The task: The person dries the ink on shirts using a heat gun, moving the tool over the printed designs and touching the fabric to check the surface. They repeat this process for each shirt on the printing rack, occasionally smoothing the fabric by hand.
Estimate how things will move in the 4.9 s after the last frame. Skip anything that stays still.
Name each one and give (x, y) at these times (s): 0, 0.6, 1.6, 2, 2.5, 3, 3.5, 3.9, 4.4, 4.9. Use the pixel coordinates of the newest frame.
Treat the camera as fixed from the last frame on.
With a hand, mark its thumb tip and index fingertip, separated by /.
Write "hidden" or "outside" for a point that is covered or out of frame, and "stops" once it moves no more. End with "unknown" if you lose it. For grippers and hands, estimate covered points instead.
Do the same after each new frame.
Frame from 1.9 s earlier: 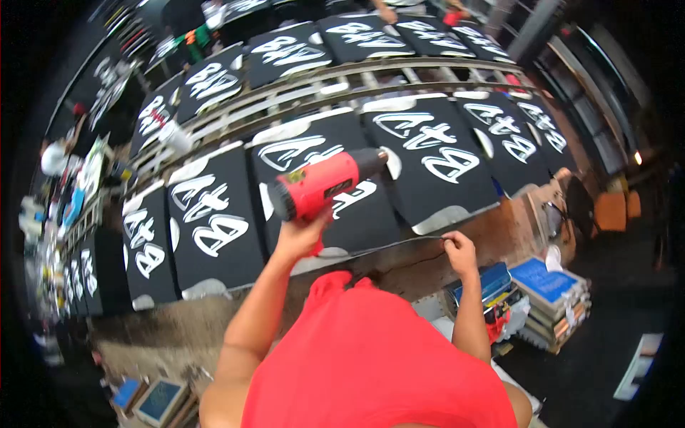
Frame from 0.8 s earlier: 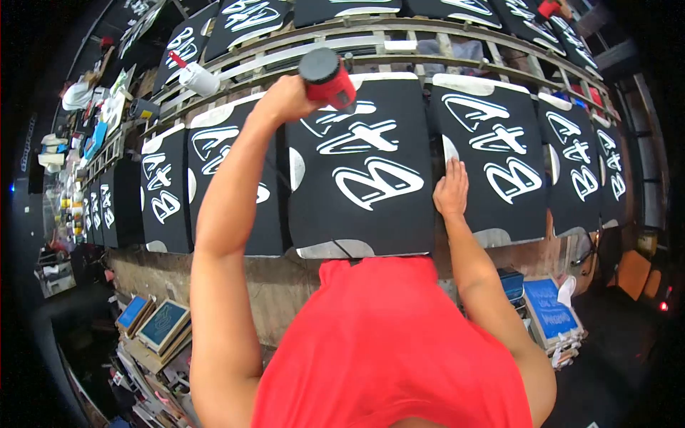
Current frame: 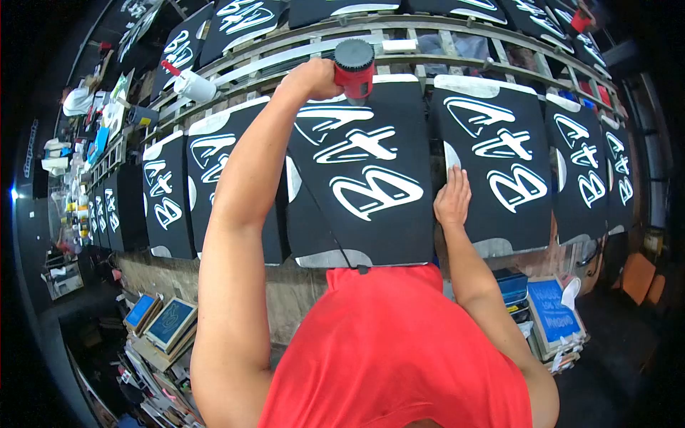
red heat gun: (353, 73) (297, 77) (302, 78) (347, 71) (361, 73) (291, 78) (283, 90) (315, 83) (354, 78) (360, 86)
left hand: (344, 89)/(336, 77) (291, 95)/(283, 87) (296, 95)/(287, 84) (337, 86)/(330, 76) (347, 87)/(340, 75) (287, 94)/(279, 87) (279, 107)/(269, 96) (308, 101)/(303, 84) (343, 95)/(338, 81) (346, 102)/(341, 88)

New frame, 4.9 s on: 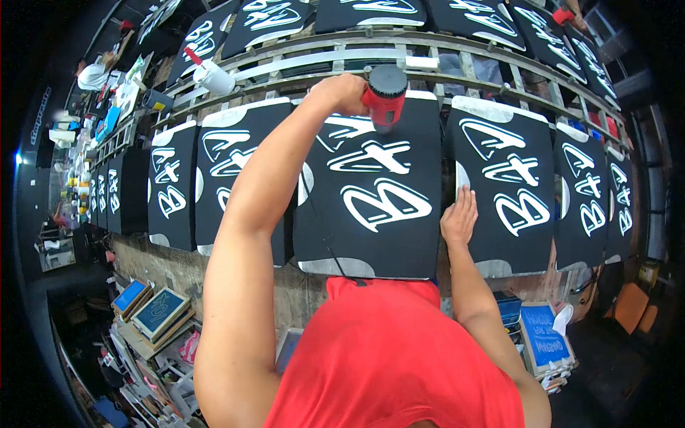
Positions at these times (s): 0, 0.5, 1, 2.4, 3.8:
red heat gun: (384, 98) (337, 93) (294, 95) (366, 96) (309, 109)
left hand: (368, 112)/(364, 99) (327, 112)/(319, 99) (288, 112)/(280, 100) (353, 113)/(348, 99) (297, 126)/(291, 112)

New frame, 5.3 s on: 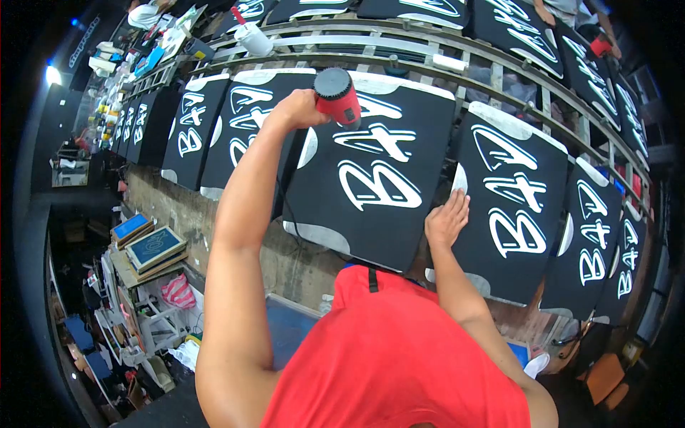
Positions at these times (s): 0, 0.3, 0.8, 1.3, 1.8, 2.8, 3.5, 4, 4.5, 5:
red heat gun: (336, 100) (355, 95) (389, 97) (427, 106) (381, 103) (316, 112) (371, 120) (411, 124) (380, 110) (383, 100)
left hand: (328, 118)/(320, 106) (346, 113)/(341, 100) (375, 113)/(372, 100) (407, 120)/(403, 104) (366, 116)/(362, 105) (307, 129)/(299, 117) (358, 138)/(353, 123) (393, 143)/(391, 125) (369, 127)/(362, 112) (373, 117)/(368, 103)

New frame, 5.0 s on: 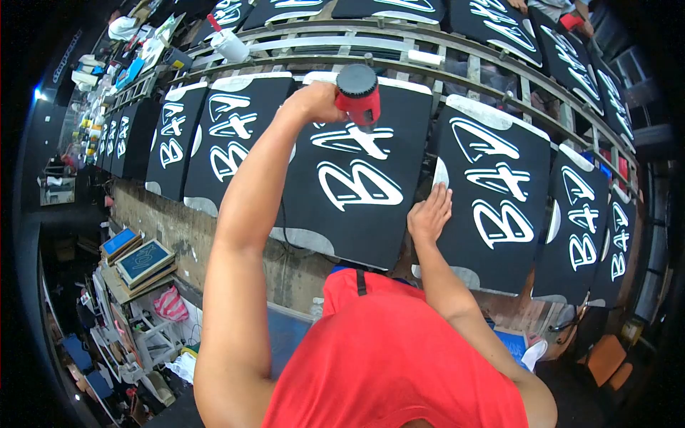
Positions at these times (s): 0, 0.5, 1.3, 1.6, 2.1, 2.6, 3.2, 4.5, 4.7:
red heat gun: (358, 98) (392, 95) (323, 99) (296, 105) (300, 111) (337, 95) (389, 109) (284, 100) (280, 100)
left hand: (347, 116)/(343, 102) (375, 111)/(370, 97) (313, 116)/(308, 101) (289, 126)/(281, 114) (293, 132)/(286, 118) (328, 115)/(321, 101) (374, 130)/(368, 114) (269, 120)/(268, 108) (266, 120)/(270, 107)
right hand: (423, 200)/(438, 182) (423, 200)/(438, 182) (423, 199)/(438, 181) (423, 200)/(438, 182) (423, 200)/(438, 182) (423, 200)/(439, 182) (423, 200)/(438, 182) (412, 181)/(434, 172) (379, 163)/(393, 142)

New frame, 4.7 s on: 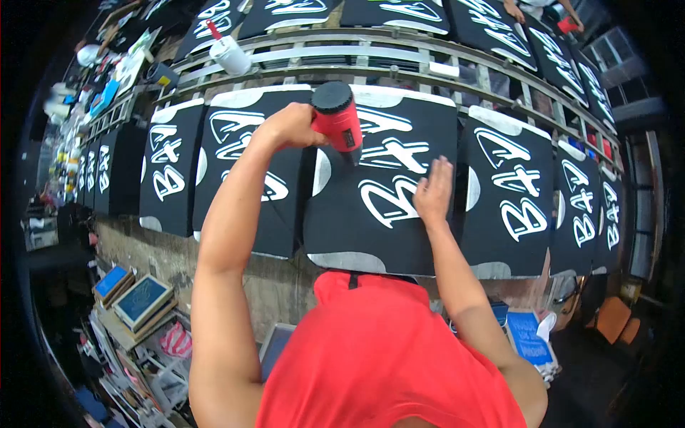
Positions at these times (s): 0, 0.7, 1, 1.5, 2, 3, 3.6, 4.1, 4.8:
red heat gun: (336, 119) (319, 111) (348, 131) (450, 204) (505, 199) (454, 161) (474, 198) (455, 182) (410, 174)
left hand: (323, 141)/(321, 126) (307, 134)/(307, 119) (342, 154)/(345, 135) (396, 293)/(405, 234) (330, 263)/(338, 253) (338, 194)/(328, 171) (337, 171)/(322, 151) stops
right hand: (424, 178)/(437, 158) (399, 178)/(406, 156) (425, 188)/(433, 170) (425, 226)/(432, 203) (490, 217)/(493, 211) (455, 186)/(462, 172) (477, 215)/(482, 196) (460, 199)/(465, 183) (419, 187)/(428, 171)

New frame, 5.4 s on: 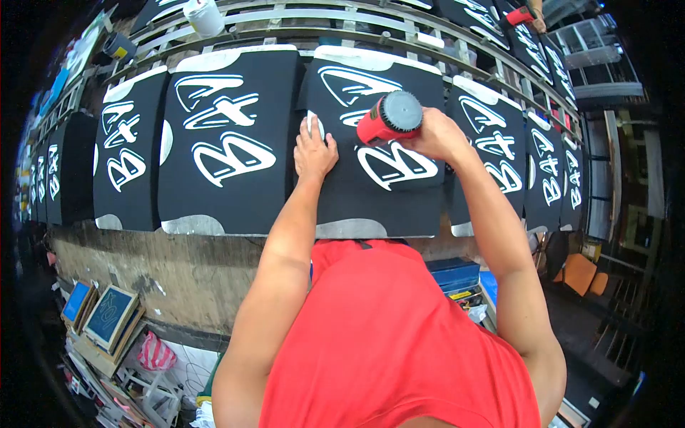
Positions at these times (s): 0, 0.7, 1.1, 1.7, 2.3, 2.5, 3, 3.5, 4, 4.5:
red heat gun: (387, 121) (423, 133) (436, 123) (477, 164) (450, 142) (442, 133) (438, 151) (410, 140) (390, 144) (429, 178)
right hand: (402, 140)/(405, 123) (438, 148)/(439, 129) (447, 141)/(449, 126) (485, 181)/(488, 167) (459, 159)/(462, 146) (451, 151)/(455, 139) (447, 168)/(451, 150) (426, 158)/(429, 141) (406, 163)/(408, 143) (447, 192)/(447, 170)

